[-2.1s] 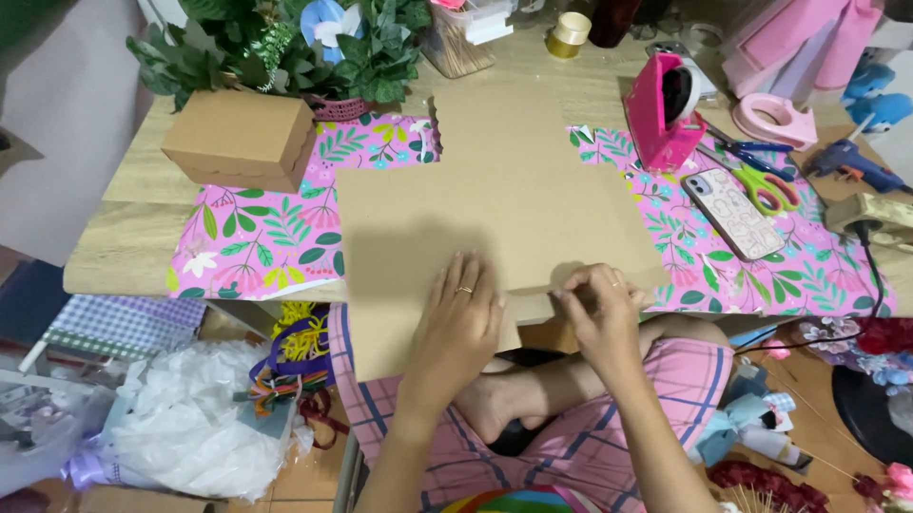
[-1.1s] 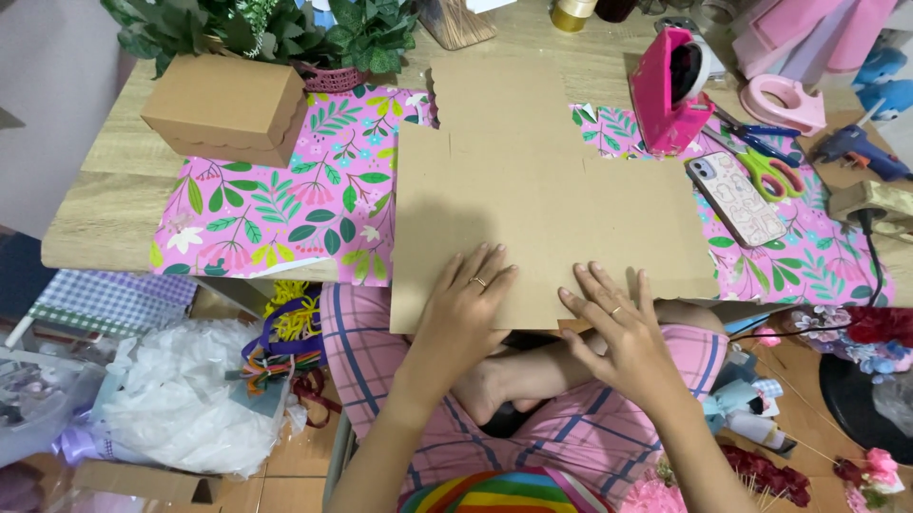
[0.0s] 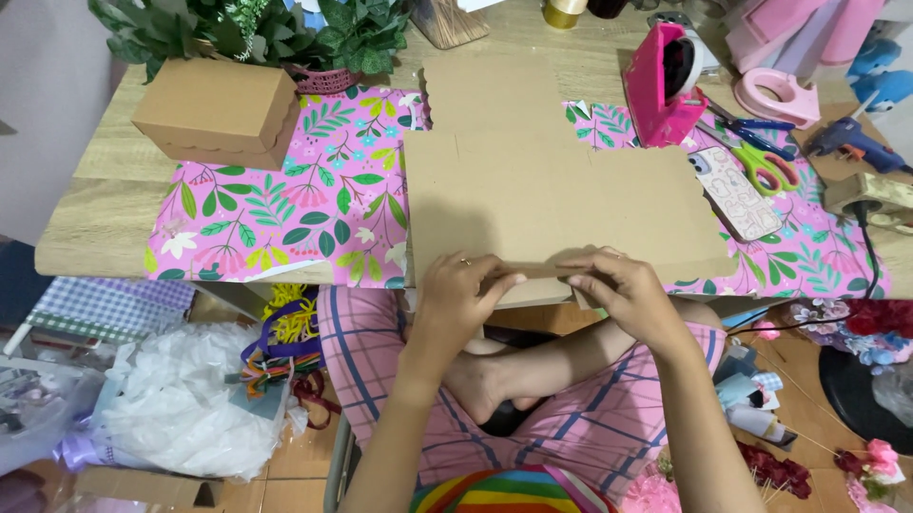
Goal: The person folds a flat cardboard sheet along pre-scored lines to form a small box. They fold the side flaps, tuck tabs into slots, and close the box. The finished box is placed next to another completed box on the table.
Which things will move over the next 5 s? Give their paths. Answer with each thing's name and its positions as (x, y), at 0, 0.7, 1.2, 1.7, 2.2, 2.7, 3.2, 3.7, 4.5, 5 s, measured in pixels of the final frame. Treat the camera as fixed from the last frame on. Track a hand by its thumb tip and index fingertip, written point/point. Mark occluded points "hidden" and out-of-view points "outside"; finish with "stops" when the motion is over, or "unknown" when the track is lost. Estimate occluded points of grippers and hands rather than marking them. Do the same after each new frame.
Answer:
flat brown cardboard box template: (556, 214) (553, 210) (558, 206) (557, 209) (590, 213) (592, 217) (586, 213) stops
left hand: (522, 277)/(510, 274) (508, 251)/(471, 214) (492, 265)/(454, 214) (517, 265)/(463, 210) (514, 339)/(474, 244) (500, 336)/(509, 255) (487, 304)/(486, 289) (488, 244)/(446, 251) (484, 245)/(427, 202) (468, 261)/(415, 208)
right hand: (567, 280)/(556, 269) (521, 274)/(543, 244) (551, 264)/(583, 207) (530, 269)/(558, 207) (588, 264)/(591, 258) (579, 305)/(540, 291) (546, 332)/(543, 313) (498, 276)/(513, 238) (502, 262)/(530, 216) (502, 259)/(528, 215)

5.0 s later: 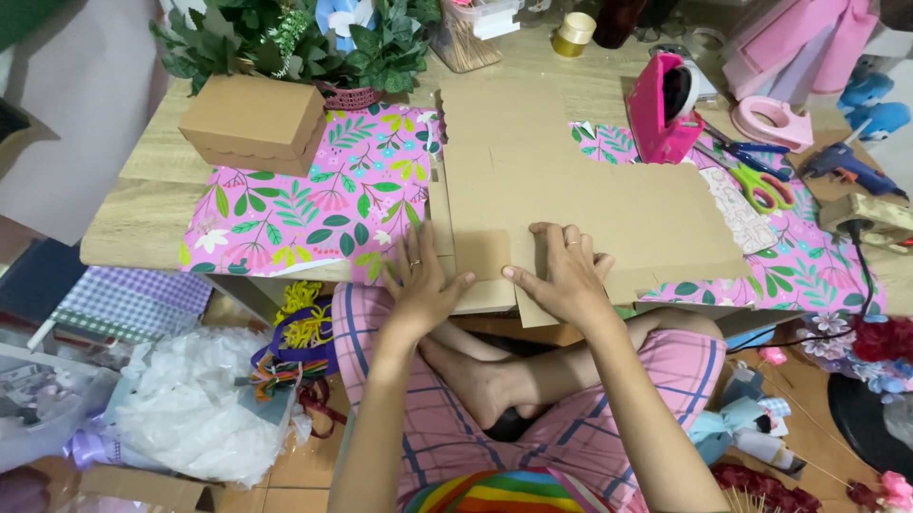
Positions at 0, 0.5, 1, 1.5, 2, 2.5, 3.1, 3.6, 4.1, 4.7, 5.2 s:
flat brown cardboard box template: (586, 228) (590, 226) (571, 233) (513, 245) (525, 236) (524, 229) (481, 244) (484, 257) (477, 241) stops
left hand: (475, 274)/(426, 223) (467, 280)/(433, 225) (421, 253)/(424, 232) (411, 298)/(407, 274) (476, 331)/(454, 305) (460, 336)/(441, 286) (518, 374)/(537, 322) (543, 357)/(548, 328) (567, 334)/(551, 310) (576, 333)/(578, 304) (558, 327)/(564, 297)
right hand: (508, 273)/(534, 232) (507, 285)/(538, 237) (598, 344)/(559, 318) (629, 305)/(594, 283) (537, 388)/(508, 321) (610, 333)/(580, 298) (637, 311)/(587, 269) (595, 367)/(580, 355) (621, 313)/(622, 306) (584, 305)/(628, 272) (600, 305)/(634, 278)

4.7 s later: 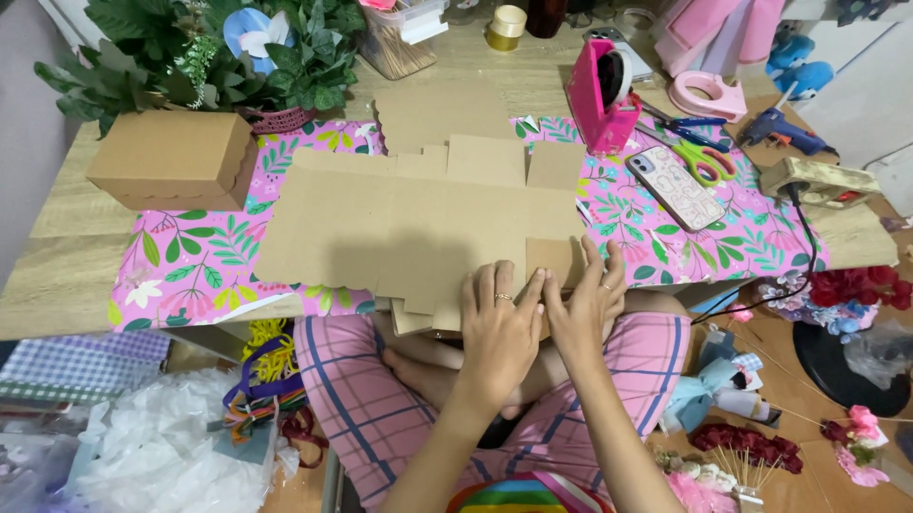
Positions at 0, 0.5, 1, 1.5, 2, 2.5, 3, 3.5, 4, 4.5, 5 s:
flat brown cardboard box template: (432, 232) (434, 230) (436, 239) (438, 237) (439, 231) (434, 221) (434, 215) (436, 218) (477, 211) (472, 235) (473, 234)
left hand: (542, 303)/(541, 275) (525, 301)/(526, 271) (491, 343)/(494, 299) (465, 314)/(488, 299) (484, 261)/(482, 250) (480, 242)/(431, 207) (451, 252)/(436, 216) (429, 256)/(435, 221) (490, 319)/(468, 254) (484, 319)/(477, 263) (488, 292)/(472, 284)
right hand: (548, 277)/(585, 239) (564, 274)/(592, 244) (569, 271)/(559, 239) (567, 326)/(551, 320) (529, 283)/(543, 280) (514, 268)/(535, 249) (457, 261)/(486, 200) (444, 260)/(466, 211) (550, 260)/(544, 253) (526, 330)/(544, 315) (517, 284)/(519, 274)

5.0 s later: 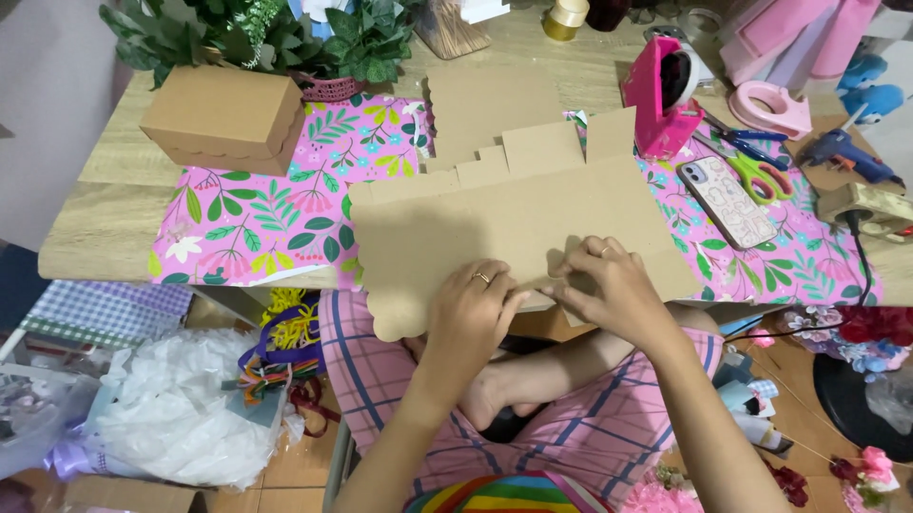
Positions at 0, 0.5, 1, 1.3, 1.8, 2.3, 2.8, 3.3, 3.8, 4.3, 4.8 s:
flat brown cardboard box template: (516, 234) (512, 232) (514, 229) (520, 233) (578, 238) (583, 237) (580, 231) (579, 231) (581, 230) (580, 229) (583, 221)
left hand: (526, 296)/(511, 286) (503, 262)/(480, 246) (482, 334)/(467, 255) (474, 328)/(474, 269) (529, 325)/(532, 267) (521, 318)/(530, 271) (500, 311)/(485, 292) (497, 266)/(460, 266) (463, 274)/(452, 235) (458, 270)/(450, 235) (483, 290)/(466, 261)
right hand: (555, 290)/(558, 279) (505, 279)/(544, 250) (525, 274)/(550, 223) (530, 286)/(529, 242) (607, 318)/(595, 317) (547, 311)/(537, 296) (543, 311)/(545, 303) (531, 277)/(539, 246) (473, 284)/(491, 227) (528, 278)/(544, 226) (556, 290)/(553, 294)

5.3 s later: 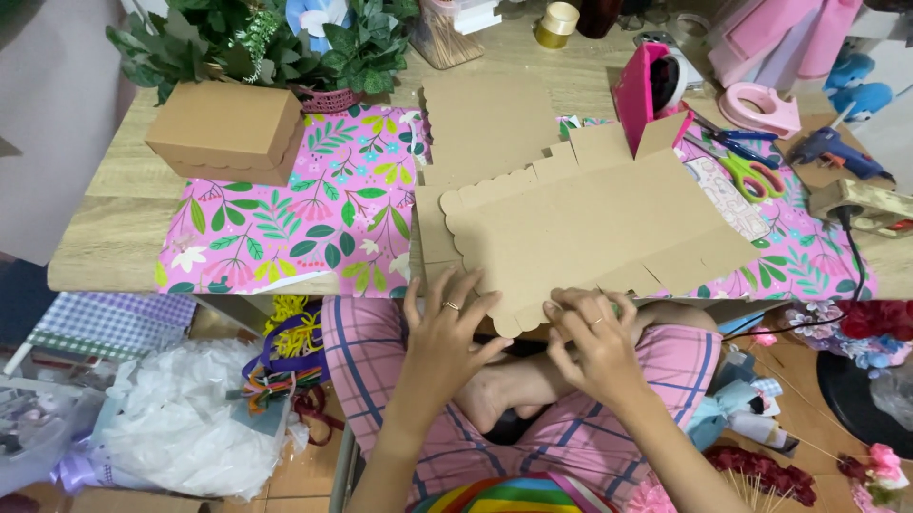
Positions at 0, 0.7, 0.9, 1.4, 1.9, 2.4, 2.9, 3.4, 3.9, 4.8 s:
flat brown cardboard box template: (596, 224) (587, 226) (585, 226) (582, 224) (583, 224) (583, 228) (511, 233) (527, 202) (524, 188) (509, 190)
left hand: (509, 346)/(497, 298) (491, 333)/(490, 297) (489, 326)/(488, 299) (492, 327)/(483, 301) (470, 338)/(480, 279) (472, 316)/(490, 261) (449, 301)/(456, 273) (490, 335)/(492, 303) (494, 294)/(476, 287) (495, 304)/(483, 286)
right hand: (552, 331)/(547, 316) (506, 337)/(509, 331) (507, 326)/(509, 329) (503, 315)/(519, 310) (492, 307)/(489, 292) (494, 327)/(502, 330) (496, 392)/(496, 391) (584, 321)/(578, 310) (582, 298)/(586, 291) (559, 309)/(580, 281)

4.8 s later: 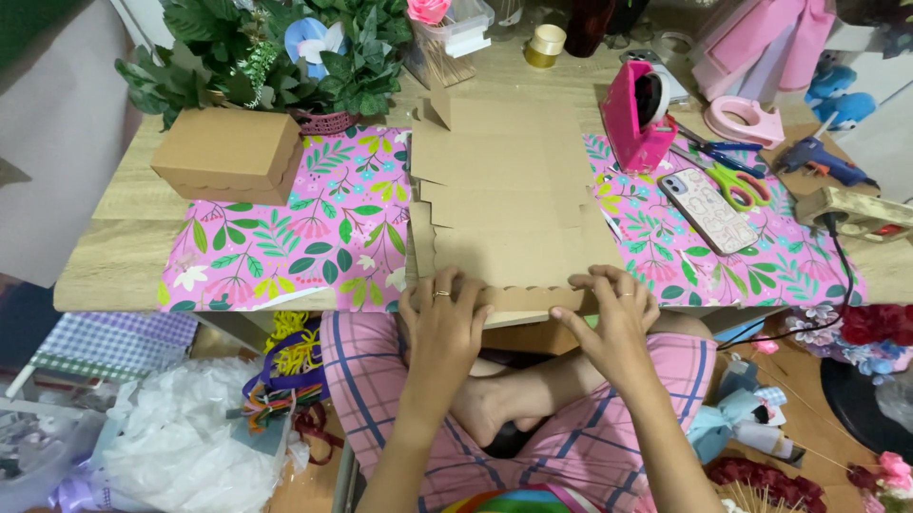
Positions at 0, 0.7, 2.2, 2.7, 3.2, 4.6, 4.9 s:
flat brown cardboard box template: (504, 200) (517, 202) (515, 198) (518, 200) (515, 198) (515, 195) (523, 197)
left hand: (492, 308)/(480, 292) (511, 326)/(510, 308) (526, 327)/(514, 330) (526, 316)/(516, 320) (514, 302)/(502, 309) (508, 303)/(501, 304) (513, 302)/(509, 304)
right hand: (555, 313)/(574, 286) (532, 326)/(528, 325) (533, 320)/(531, 316) (534, 318)/(533, 315) (529, 327)/(530, 308) (520, 302)/(516, 307) (520, 307)/(518, 312)

